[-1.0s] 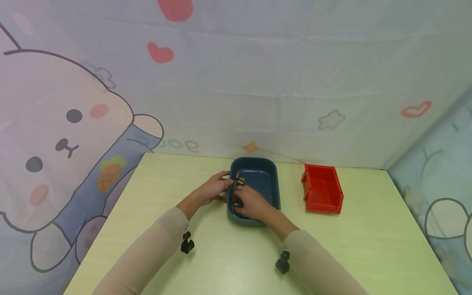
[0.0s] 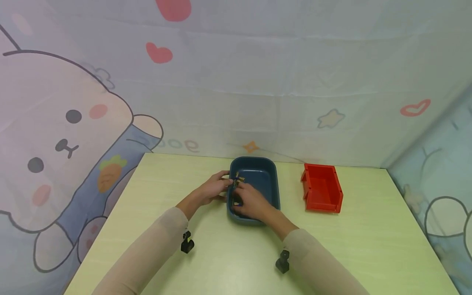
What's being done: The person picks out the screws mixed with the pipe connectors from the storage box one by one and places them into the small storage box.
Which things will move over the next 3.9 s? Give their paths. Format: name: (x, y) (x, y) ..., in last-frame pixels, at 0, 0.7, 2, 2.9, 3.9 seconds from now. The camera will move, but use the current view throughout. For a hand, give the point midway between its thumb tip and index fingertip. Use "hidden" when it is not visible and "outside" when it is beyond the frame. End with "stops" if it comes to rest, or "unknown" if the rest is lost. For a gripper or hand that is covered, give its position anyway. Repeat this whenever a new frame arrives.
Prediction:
right hand: (231, 198) (231, 200) (232, 202) (235, 195) (248, 190)

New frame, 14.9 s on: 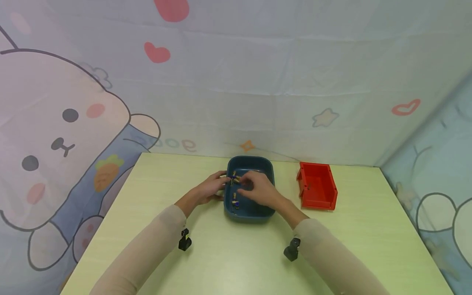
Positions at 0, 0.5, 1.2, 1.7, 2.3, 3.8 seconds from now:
right hand: (237, 185) (234, 188) (231, 193) (230, 197) (231, 199) (230, 201)

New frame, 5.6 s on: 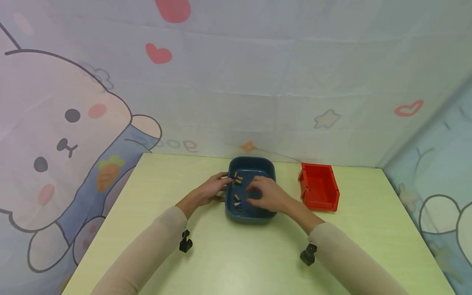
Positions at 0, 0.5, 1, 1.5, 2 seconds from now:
small dark metal screw: (248, 195) (256, 194) (258, 191) (268, 187) (278, 183)
right hand: (245, 194) (252, 193) (256, 191) (264, 187) (273, 183)

